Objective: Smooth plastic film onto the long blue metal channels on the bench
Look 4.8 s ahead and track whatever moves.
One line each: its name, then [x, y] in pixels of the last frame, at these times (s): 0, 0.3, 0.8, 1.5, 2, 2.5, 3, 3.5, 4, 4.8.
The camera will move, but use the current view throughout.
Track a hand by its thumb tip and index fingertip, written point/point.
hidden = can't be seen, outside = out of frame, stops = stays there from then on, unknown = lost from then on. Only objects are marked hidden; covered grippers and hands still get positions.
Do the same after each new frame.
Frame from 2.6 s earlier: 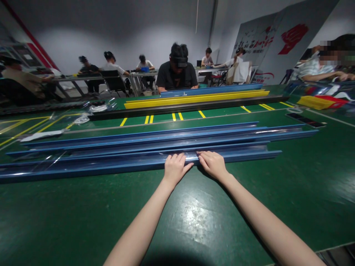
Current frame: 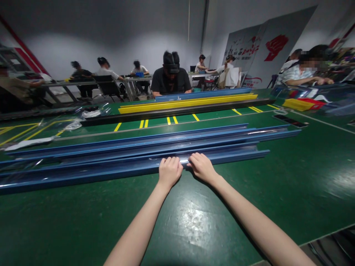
long blue metal channel with plastic film: [138, 167] [138, 167] [149, 166] [157, 164] [156, 165] [164, 164] stops
left hand: [179, 162]/[179, 165] [178, 162]/[178, 165] [181, 164]/[179, 161] [186, 166]/[179, 161] [186, 166]/[179, 163] [186, 166]/[183, 159] [187, 166]/[180, 162] stops
right hand: [188, 164]/[190, 164] [188, 163]/[190, 164] [198, 162]/[200, 163] [205, 160]/[207, 161] [195, 162]/[198, 162] [202, 160]/[207, 161] [202, 161]/[205, 162] [198, 164]/[196, 158] stops

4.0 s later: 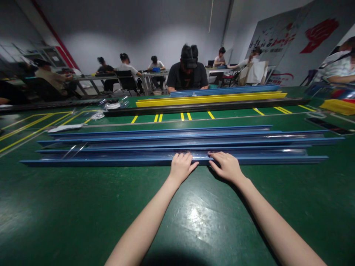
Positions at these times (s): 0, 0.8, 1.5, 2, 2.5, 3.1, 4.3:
long blue metal channel with plastic film: [176, 159] [176, 159] [176, 159] [176, 159] [176, 159] [178, 158] [196, 158]
right hand: [210, 162]/[209, 156] [210, 161]/[209, 156] [211, 161]/[209, 156] [211, 161]/[210, 157] [210, 160]/[211, 160] [205, 160]/[208, 161] [228, 159]/[231, 160]

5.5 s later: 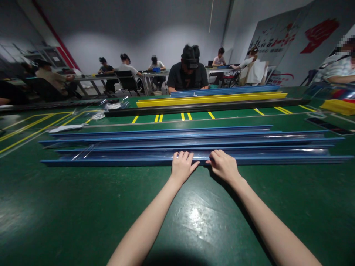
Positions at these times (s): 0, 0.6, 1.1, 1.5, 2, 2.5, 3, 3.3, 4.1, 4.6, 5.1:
long blue metal channel with plastic film: [196, 158] [207, 158] stops
right hand: [207, 160]/[212, 161] [218, 159]/[222, 160] [219, 161]/[223, 160] [215, 160]/[220, 161] [216, 159]/[219, 161] [215, 159]/[220, 160] [209, 162]/[209, 157] stops

